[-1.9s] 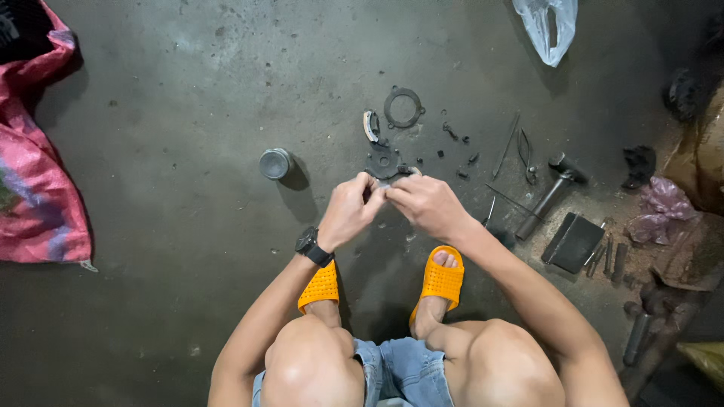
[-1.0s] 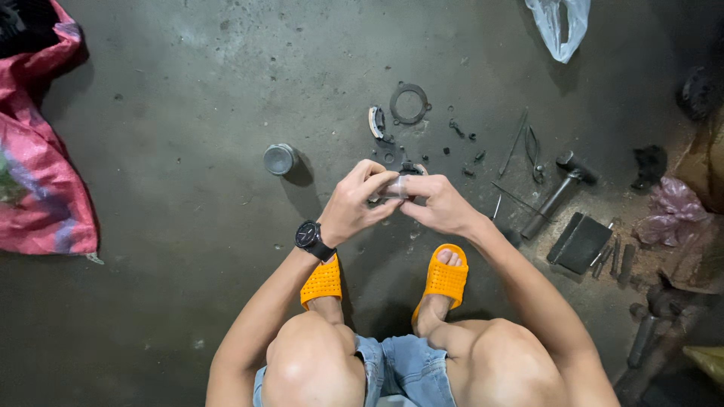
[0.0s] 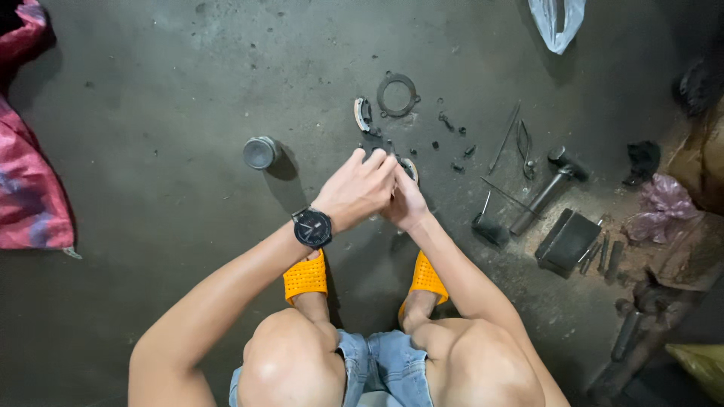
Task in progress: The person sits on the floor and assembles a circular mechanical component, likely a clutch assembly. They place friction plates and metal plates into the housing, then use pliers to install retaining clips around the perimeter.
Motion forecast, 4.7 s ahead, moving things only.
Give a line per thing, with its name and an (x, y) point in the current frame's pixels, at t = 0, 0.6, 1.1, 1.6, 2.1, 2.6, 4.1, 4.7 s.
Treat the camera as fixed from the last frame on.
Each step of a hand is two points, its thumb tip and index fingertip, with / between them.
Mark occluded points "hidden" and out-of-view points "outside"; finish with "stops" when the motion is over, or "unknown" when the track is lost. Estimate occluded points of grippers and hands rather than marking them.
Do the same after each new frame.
small black rubber dampers: hidden hidden (369, 173) (383, 168) hidden hidden hidden hidden
left hand: (386, 183)/(388, 173) (358, 146)/(359, 140) (352, 151)/(382, 150) (371, 173)/(378, 162) (360, 168)/(362, 164) (359, 172)/(367, 166) (377, 194)/(373, 199) (354, 180)/(359, 184)
right hand: (390, 156)/(370, 166) (400, 163)/(398, 153) (385, 175)/(378, 167) (391, 175)/(387, 162) (400, 143)/(400, 137) (388, 146)/(388, 130) (377, 197)/(373, 188) (382, 168)/(384, 164)

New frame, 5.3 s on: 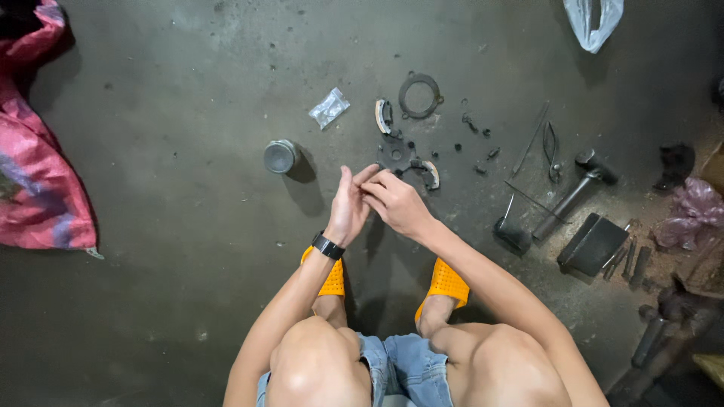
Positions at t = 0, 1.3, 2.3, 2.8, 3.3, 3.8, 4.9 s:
round dark clutch base plate: (396, 154) (396, 154) (396, 154) (396, 154) (404, 183) (403, 180) (403, 194)
curved clutch shoe: (384, 116) (406, 138) (413, 157) (408, 158) (388, 160) (386, 158) (381, 164)
curved clutch shoe: (387, 184) (387, 184) hidden hidden (395, 206) (395, 202) (383, 209)
left hand: (344, 166)/(379, 165) (392, 144)/(405, 128) (369, 173)/(398, 158) (377, 199)/(410, 148) (379, 218)/(387, 157) (382, 212)/(386, 158) (352, 213)/(353, 205)
right hand: (363, 195)/(361, 186) (398, 217)/(406, 214) (425, 192)/(429, 176) (428, 184)/(436, 168) (425, 184)/(429, 186) (424, 181)/(430, 185) (387, 212)/(377, 164)

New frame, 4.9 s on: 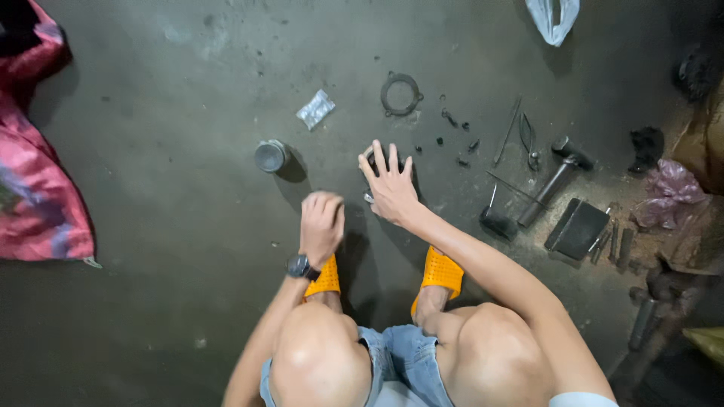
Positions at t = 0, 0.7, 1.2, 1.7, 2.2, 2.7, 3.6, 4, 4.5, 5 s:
round dark clutch base plate: (387, 180) (375, 208) (380, 193) (384, 200) (392, 199) (389, 209) (396, 212) (417, 215) (390, 212) (390, 200)
curved clutch shoe: (366, 158) (362, 184) hidden hidden hidden hidden (387, 187) (396, 196) hidden hidden
curved clutch shoe: hidden hidden hidden hidden hidden hidden (419, 216) (443, 204) hidden hidden
curved clutch shoe: (370, 198) (374, 234) hidden hidden hidden hidden (388, 233) (411, 242) hidden hidden
left hand: (341, 206)/(342, 199) (359, 187)/(379, 191) (397, 233)/(376, 151) (389, 218)/(378, 164) (366, 169)/(397, 188) (403, 260)/(385, 165) (389, 241)/(373, 170) (361, 223)/(360, 193) (397, 246)/(389, 171) (408, 239)/(387, 165)
right hand: (376, 204)/(363, 158) (366, 248)/(366, 186) (385, 227)/(383, 154) (376, 210)/(383, 162) (384, 246)/(392, 154) (389, 244)/(395, 165) (423, 206)/(391, 177) (449, 185)/(393, 194) (403, 181)/(388, 197) (384, 228)/(390, 163)

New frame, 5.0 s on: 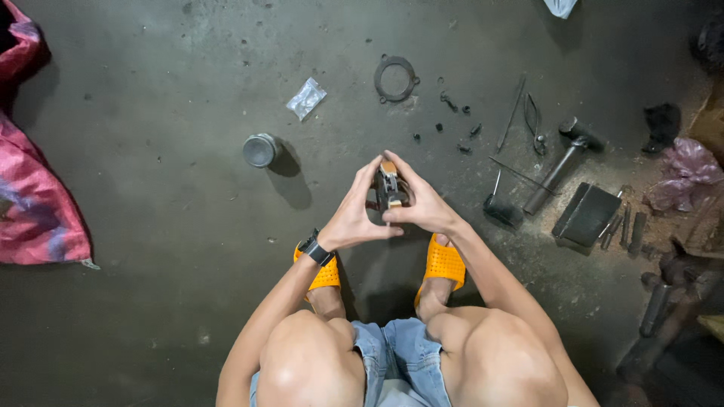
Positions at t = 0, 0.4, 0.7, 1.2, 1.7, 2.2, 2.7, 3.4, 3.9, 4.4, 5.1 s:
round dark clutch base plate: (385, 191) (383, 199) (375, 173) (382, 157) (380, 154) (377, 150) (377, 150) (376, 149) (371, 143) stops
curved clutch shoe: hidden hidden hidden (372, 139) (379, 133) (382, 128) (382, 128) hidden hidden hidden hidden
curved clutch shoe: hidden hidden hidden (402, 153) (399, 163) (391, 165) (391, 165) hidden hidden hidden hidden
curved clutch shoe: hidden hidden hidden (372, 179) (363, 170) (356, 154) (356, 154) hidden hidden hidden hidden
small black clutch spring: (464, 148) (464, 148) (464, 148) (464, 148) (464, 148) (466, 143) (395, 196) (351, 160) (382, 158) hidden hidden
small black clutch spring: (475, 130) (475, 130) (475, 130) (475, 130) (475, 130) (475, 130) (475, 130) (475, 130) (475, 130) (475, 130) (458, 136)
left hand: (404, 232)/(380, 154) (397, 238)/(381, 166) (385, 216)/(349, 151) (370, 185)/(357, 134) (357, 171)/(367, 126) (364, 207)/(365, 190) (391, 198)/(392, 193) (351, 161)/(347, 150) (372, 157)/(368, 158) (371, 159)/(348, 132) (380, 174)/(390, 150)
right hand: (380, 221)/(385, 152) (379, 234)/(383, 163) (360, 203)/(375, 141) (402, 169)/(413, 142) (399, 179)/(403, 163) (465, 152)/(468, 140) (398, 199)/(396, 194) (386, 186)/(391, 163) (401, 166)/(396, 157) (391, 154)/(393, 135) (455, 139)/(454, 133)

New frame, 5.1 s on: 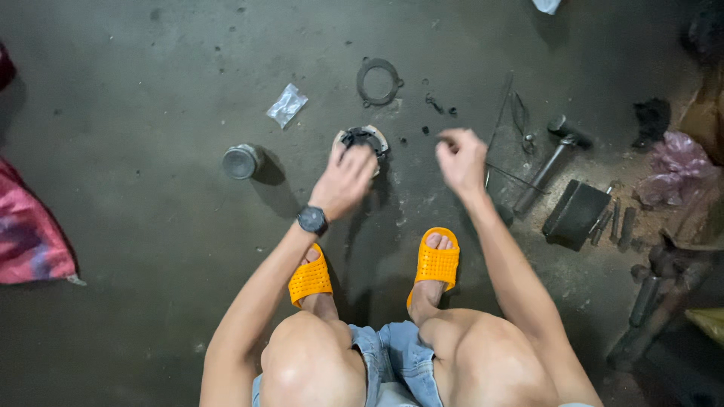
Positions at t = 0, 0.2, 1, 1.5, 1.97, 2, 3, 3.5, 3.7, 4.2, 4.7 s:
round dark clutch base plate: (361, 149) (360, 152) (359, 152) (360, 148) (360, 176) (361, 171) (359, 146) (358, 145) (357, 145) (360, 144) (363, 146)
small black clutch spring: (446, 139) (386, 183) (361, 168) hidden hidden hidden hidden hidden hidden hidden hidden
small black clutch spring: (434, 104) (434, 104) (434, 104) (434, 104) (434, 104) (434, 104) (378, 187) (365, 160) (365, 161) hidden hidden
left hand: (368, 180)/(376, 157) (375, 199)/(386, 185) (365, 168)/(358, 170) (369, 164)/(357, 166) (363, 200)/(357, 152) (362, 199)/(362, 149) (372, 195)/(373, 192) (364, 163)/(360, 163) (362, 163)/(360, 164) (367, 180)/(353, 122) (365, 176)/(352, 123)
right hand: (443, 142)/(442, 136) (393, 191)/(387, 180) (396, 160)/(393, 155) (377, 151)/(381, 131) (413, 153)/(414, 148) (424, 139)/(424, 135) (386, 178)/(381, 179) (372, 151)/(384, 146) (372, 151)/(384, 147) (392, 209)/(391, 206) (393, 242)/(399, 242)

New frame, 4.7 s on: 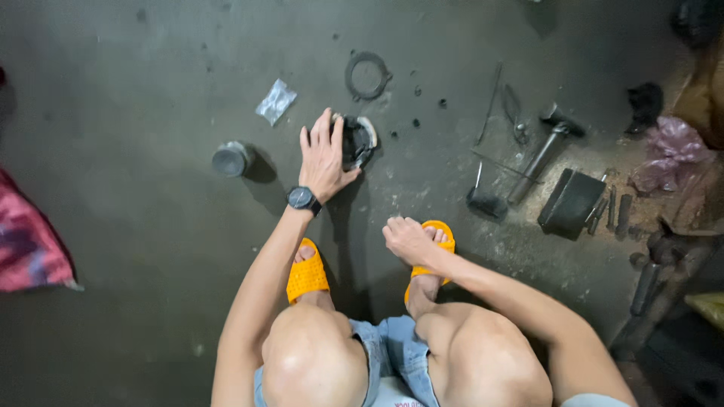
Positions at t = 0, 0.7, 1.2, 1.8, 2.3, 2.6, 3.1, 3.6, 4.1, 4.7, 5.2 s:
round dark clutch base plate: (352, 141) (373, 198) (365, 200) (365, 197) (370, 196) (368, 195) (364, 192) (364, 201) (370, 189) (371, 192) (379, 190)
thin metal pick rod: (503, 166) (501, 159) (415, 169) (364, 200) (360, 198) (356, 198) (372, 195) (389, 193) (407, 190) (384, 192) (367, 194)
left hand: (355, 171)/(339, 118) (363, 226)/(377, 180) (331, 205)/(327, 190) (360, 201)/(351, 176) (359, 198)/(351, 178) (358, 199)/(351, 179) (361, 192)/(351, 183) (351, 191)/(347, 187) (376, 209)/(366, 165) (368, 198)/(362, 170) (368, 193)/(360, 176)
right hand: (387, 236)/(392, 236) (493, 163)/(497, 151) (430, 176)/(430, 175) (372, 200)/(374, 199) (369, 203)/(367, 201) (364, 205)/(360, 203) (370, 193)/(369, 195) (357, 188)/(360, 189) (413, 192)/(417, 192) (376, 189)/(383, 192) (374, 197)/(371, 195)

